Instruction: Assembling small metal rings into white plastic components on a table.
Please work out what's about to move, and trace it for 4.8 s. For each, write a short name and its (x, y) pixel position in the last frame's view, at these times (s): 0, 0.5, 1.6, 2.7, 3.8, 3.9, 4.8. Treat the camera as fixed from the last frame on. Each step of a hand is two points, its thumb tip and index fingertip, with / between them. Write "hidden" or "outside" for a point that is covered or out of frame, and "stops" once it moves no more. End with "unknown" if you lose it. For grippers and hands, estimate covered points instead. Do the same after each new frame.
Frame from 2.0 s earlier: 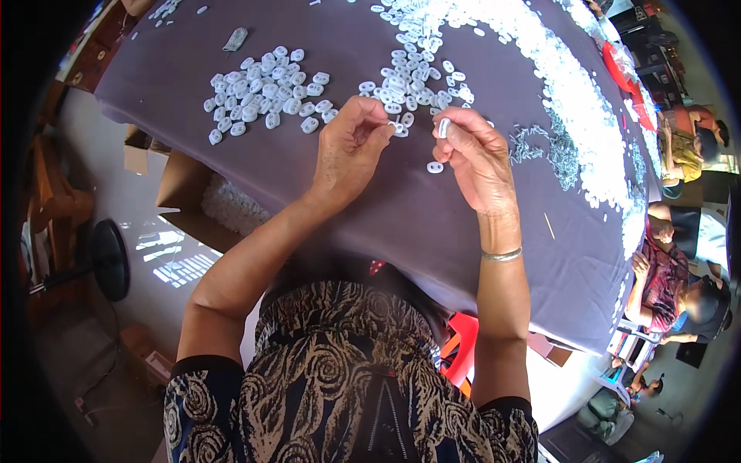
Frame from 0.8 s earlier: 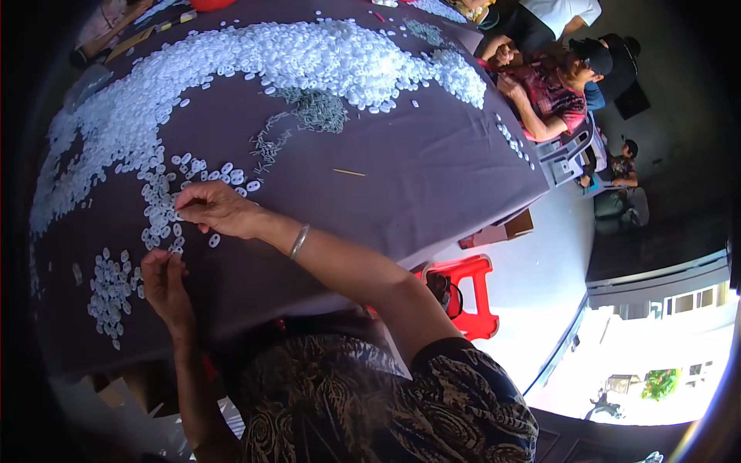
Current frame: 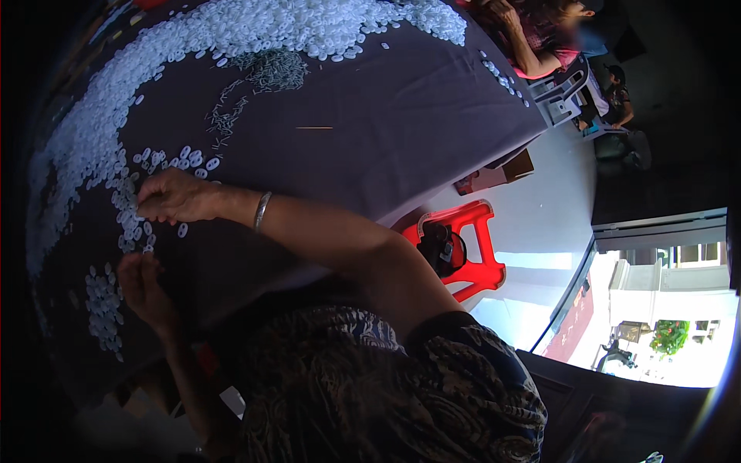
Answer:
left hand: (147, 257)/(140, 253) (184, 244)/(171, 238) (176, 243)/(157, 235) stops
right hand: (141, 214)/(145, 218) (163, 213)/(169, 215) (165, 224)/(170, 223) stops

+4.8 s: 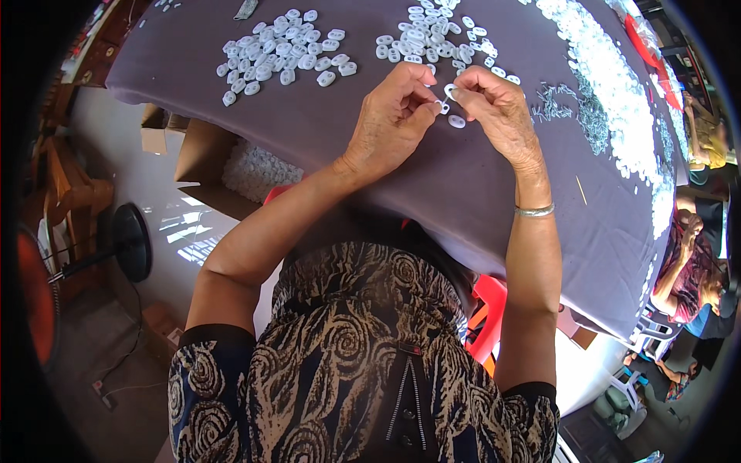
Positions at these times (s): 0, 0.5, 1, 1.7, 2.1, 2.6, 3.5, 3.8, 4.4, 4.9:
right hand: (452, 92)/(455, 96) (454, 91)/(456, 96) (458, 93)/(457, 97) (453, 92)/(455, 97) (453, 92)/(455, 97) (454, 93)/(455, 97) (459, 94)/(458, 98) (453, 97)/(456, 101) (449, 101)/(453, 105) (444, 117)/(448, 101)

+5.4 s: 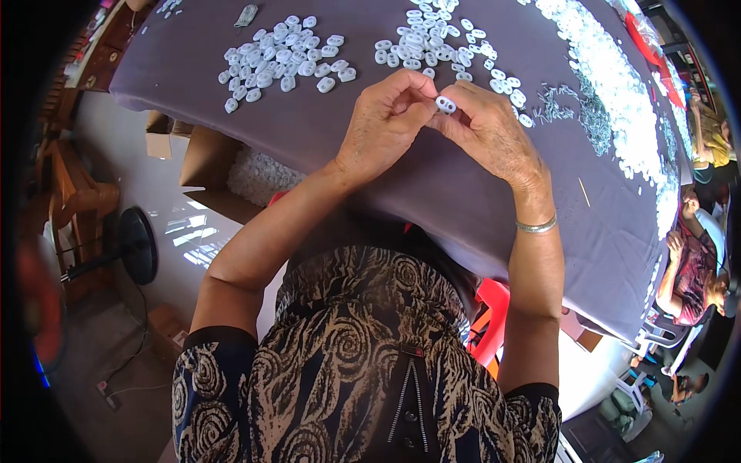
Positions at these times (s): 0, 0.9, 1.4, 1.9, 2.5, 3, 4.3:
white oval two-hole plastic shell: (446, 104) (438, 106) (434, 105) (406, 113) (398, 111) (404, 106) hidden
left hand: (435, 103)/(435, 96) (430, 102)/(429, 89) (427, 92)/(429, 79) (382, 74)/(439, 97) (378, 70)/(424, 95) (375, 60)/(427, 86) (367, 59)/(361, 48)
right hand: (437, 122)/(443, 102) (427, 120)/(444, 102) (424, 116)/(445, 108) (392, 127)/(403, 106) (403, 131)/(400, 104) (396, 117)/(410, 104) (476, 70)/(478, 65)

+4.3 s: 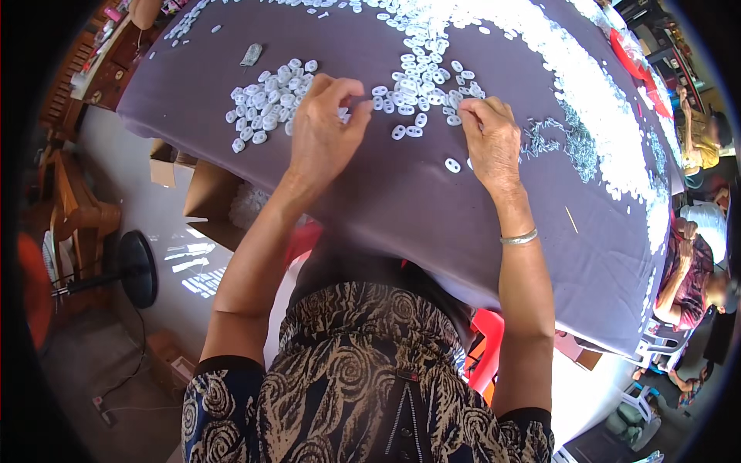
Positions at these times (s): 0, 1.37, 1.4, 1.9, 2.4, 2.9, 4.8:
left hand: (364, 105)/(358, 95) (423, 143)/(422, 133) (421, 143)/(422, 134) (420, 136)/(427, 130) (421, 136)/(428, 128) (418, 135)/(425, 127) (411, 136)/(409, 119)
right hand: (465, 111)/(466, 106) (432, 139)/(429, 135) (432, 140)/(429, 136) (439, 134)/(435, 136) (434, 132)/(436, 135) (441, 132)/(435, 132) (452, 165)/(457, 155)

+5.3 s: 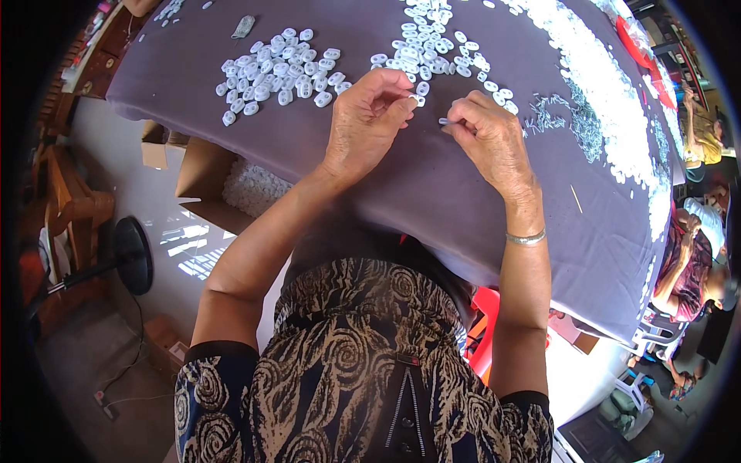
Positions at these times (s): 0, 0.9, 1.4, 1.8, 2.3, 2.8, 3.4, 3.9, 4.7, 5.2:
small white plastic plunger: (418, 101) (429, 114) (429, 116) (421, 111) (424, 112) (426, 113) (427, 113) (427, 114) (428, 114) hidden
white oval two-hole plastic shell: (446, 122) (449, 117) (446, 133) (439, 139) stops
tiny metal spring: hidden hidden hidden hidden hidden (496, 108) (478, 110) (473, 110) (471, 108) hidden
left hand: (413, 104)/(410, 86) (424, 116)/(421, 97) (421, 119)/(418, 93) (414, 114)/(410, 91) (416, 115)/(413, 91) (420, 116)/(417, 95) unknown
right hand: (453, 125)/(460, 119) (452, 120)/(457, 116) (447, 131)/(449, 129) (505, 106)/(508, 102) (511, 116)/(512, 113) (499, 105)/(501, 104) (482, 112)/(481, 109) (484, 114)/(477, 110) (481, 115)/(475, 109) (481, 114)/(474, 104)

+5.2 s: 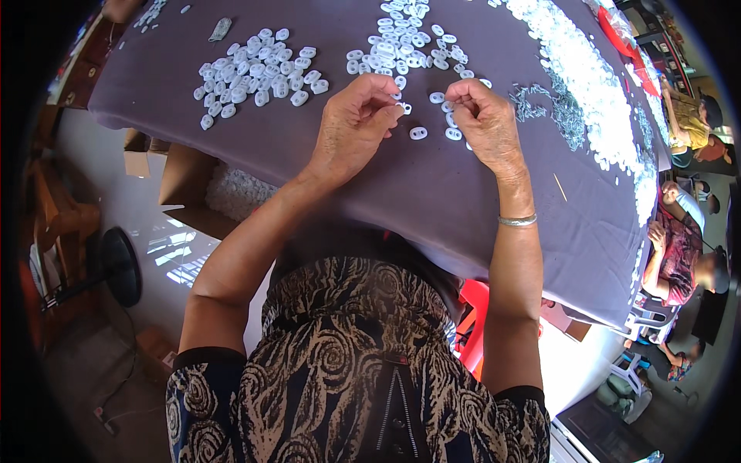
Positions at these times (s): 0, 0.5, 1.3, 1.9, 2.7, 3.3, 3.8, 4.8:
small white plastic plunger: hidden hidden (414, 119) (415, 117) (411, 116) (405, 108) (392, 92) (416, 114)
right hand: (459, 107)/(452, 97) (455, 104)/(447, 94) (422, 105)/(418, 90) (418, 106)/(414, 92) (416, 106)/(410, 90) (439, 110)/(435, 105) (409, 111)/(418, 105) (427, 99)/(423, 98)

